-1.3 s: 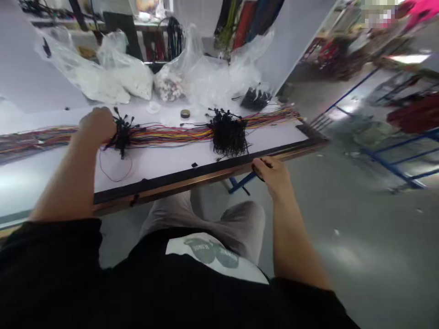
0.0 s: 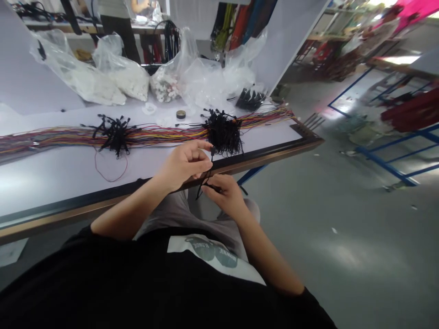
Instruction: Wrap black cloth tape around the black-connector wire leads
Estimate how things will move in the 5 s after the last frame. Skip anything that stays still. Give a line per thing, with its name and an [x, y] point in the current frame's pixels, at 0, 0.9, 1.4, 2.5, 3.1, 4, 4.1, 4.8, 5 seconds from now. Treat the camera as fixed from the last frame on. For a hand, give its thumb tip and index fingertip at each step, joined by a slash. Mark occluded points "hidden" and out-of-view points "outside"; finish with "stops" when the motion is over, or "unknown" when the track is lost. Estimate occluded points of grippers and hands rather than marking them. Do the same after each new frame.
roll of black cloth tape: [214, 187] [228, 187] [224, 180] [220, 187] [224, 178] [217, 184] [215, 180] [208, 205] [214, 187]
wire lead with black connector: [206, 175] [215, 187] [212, 185] [213, 184] [211, 186] [213, 186] [213, 187] [220, 186] [221, 186]
left hand: [212, 165]/[214, 156] [215, 191]/[216, 190] [211, 187]/[209, 187] [211, 181]/[208, 188] [213, 186]/[207, 189] [211, 187]/[211, 189] [210, 186]/[211, 191] [212, 222]/[214, 192] [214, 192]/[211, 186]
right hand: [202, 185]/[207, 193] [228, 178]/[224, 173] [224, 174]/[219, 170] [217, 187]/[220, 175] [219, 186]/[211, 177] [221, 181]/[221, 186] [217, 182]/[218, 182] [223, 181]/[225, 186] [222, 183]/[225, 189]

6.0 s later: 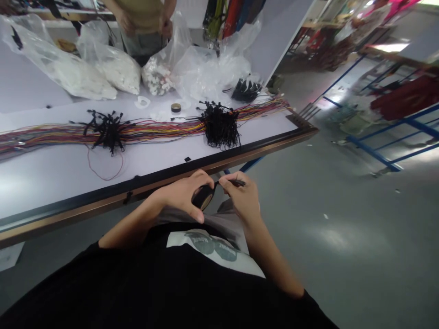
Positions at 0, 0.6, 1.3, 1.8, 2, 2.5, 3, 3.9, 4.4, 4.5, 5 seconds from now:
roll of black cloth tape: [203, 196] [208, 164] [199, 185] [208, 170] [210, 161] [198, 178] [212, 186] [198, 182] [217, 174] [213, 170] [209, 165]
wire lead with black connector: [221, 182] [223, 176] [221, 177] [222, 177] [224, 174] [227, 176] [227, 177] [237, 177] [237, 178] [237, 176] [243, 175]
left hand: [207, 219]/[213, 192] [211, 177]/[203, 168] [211, 206]/[212, 178] [210, 178]/[210, 182] [209, 170]/[203, 160] [208, 195]/[202, 177] [211, 182]/[207, 184] [211, 199]/[209, 178] [212, 183]/[210, 184] [211, 182]/[210, 184] [207, 171]/[208, 180]
right hand: [219, 179]/[222, 183] [219, 172]/[220, 174] [223, 167]/[220, 177] [213, 174]/[215, 177] [215, 171]/[216, 177] [219, 171]/[219, 177] [217, 176]/[216, 179] [223, 171]/[223, 179] [221, 174]/[222, 180] [216, 175]/[217, 178] [220, 172]/[221, 178]

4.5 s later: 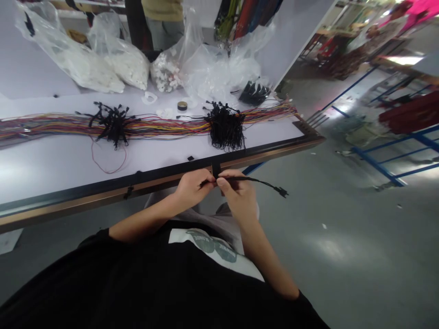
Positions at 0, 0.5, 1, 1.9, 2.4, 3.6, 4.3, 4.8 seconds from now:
roll of black cloth tape: [216, 171] [213, 165] [212, 168] [217, 187] [211, 167] [211, 166] [206, 170] [213, 202]
wire lead with black connector: [240, 178] [246, 178] [246, 178] [251, 186] [252, 180] [252, 181] stops
left hand: [213, 182]/[212, 184] [210, 171]/[210, 180] [212, 184]/[207, 182] [220, 184]/[215, 182] [220, 176]/[213, 173] [214, 180]/[209, 177] [212, 185]/[207, 187] [211, 187]/[209, 187]
right hand: [219, 176]/[220, 179] [224, 174]/[224, 179] [225, 173]/[226, 179] [224, 178]/[228, 186] [221, 176]/[224, 181] [221, 174]/[222, 178] [219, 178]/[220, 183] [222, 187]/[218, 186]

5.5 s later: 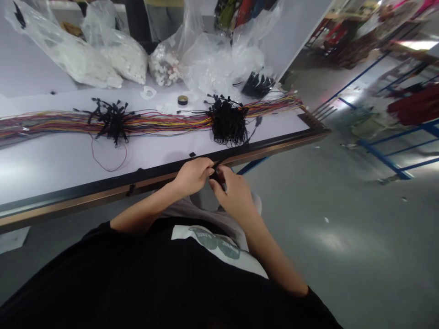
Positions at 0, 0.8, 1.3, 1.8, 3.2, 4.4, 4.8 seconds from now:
roll of black cloth tape: [219, 178] [217, 182] [212, 186] [224, 181] [233, 182] hidden [235, 167]
wire lead with black connector: [230, 155] [203, 166] [204, 167] [221, 175] hidden hidden hidden
wire lead with black connector: hidden hidden hidden hidden hidden [216, 151] [221, 165]
left hand: [208, 170]/[207, 175] [212, 182]/[207, 186] [206, 187]/[205, 191] [211, 202]/[203, 205] [168, 109]/[165, 111] [227, 157]/[228, 150] [224, 178]/[232, 160]
right hand: [212, 179]/[212, 173] [213, 180]/[205, 170] [210, 185]/[204, 177] [216, 181]/[210, 174] [229, 174]/[228, 178] unknown

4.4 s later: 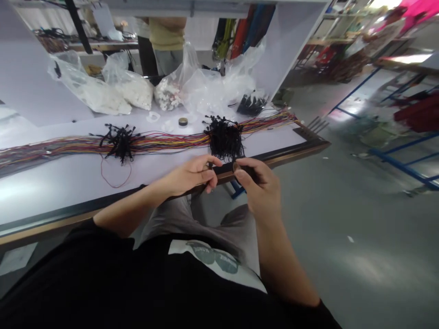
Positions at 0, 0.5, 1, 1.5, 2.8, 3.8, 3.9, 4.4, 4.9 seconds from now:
roll of black cloth tape: hidden [228, 181] [226, 180] [229, 179] [230, 180] [228, 194] stops
wire lead with black connector: [209, 166] [216, 180] [210, 193] [213, 192] [212, 178] [213, 183] [213, 183] [220, 185] [221, 187]
left hand: [219, 172]/[220, 165] [219, 192]/[225, 174] [220, 191]/[213, 192] [217, 194]/[214, 192] [209, 178]/[209, 183] [217, 188]/[214, 194] [218, 189]/[216, 189] [216, 188]/[218, 186] [218, 191]/[220, 192]

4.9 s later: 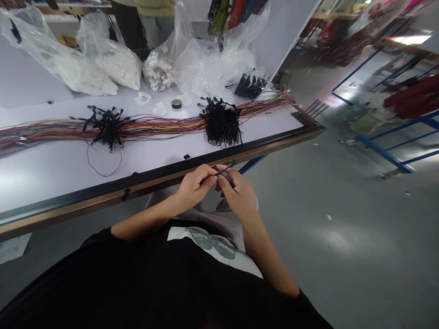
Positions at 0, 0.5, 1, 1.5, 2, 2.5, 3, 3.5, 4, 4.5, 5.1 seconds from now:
roll of black cloth tape: [226, 179] [226, 164] [229, 190] [215, 164] [203, 162] [218, 175] [206, 162] [206, 196] [210, 168] [203, 168] [214, 172]
wire lead with black connector: [218, 173] [215, 173] [221, 173] [216, 174] [220, 175] [219, 178] [223, 176] [223, 177] [223, 178] [226, 180] [230, 180]
left hand: [216, 178]/[217, 178] [217, 174]/[212, 171] [218, 179]/[217, 182] [212, 176]/[213, 173] [209, 168]/[206, 174] [212, 177]/[214, 178] [216, 168]/[209, 161] [207, 218]/[214, 184] [212, 176]/[212, 181] [214, 167]/[212, 177] [215, 180]/[211, 179]
right hand: [218, 175]/[212, 167] [223, 174]/[212, 167] [226, 170]/[223, 173] [218, 171]/[218, 171] [219, 171]/[220, 174] [219, 174]/[222, 178] [218, 170]/[220, 177] [221, 171]/[224, 179] [215, 175]/[217, 177] [216, 174]/[220, 181] [220, 174]/[223, 182]

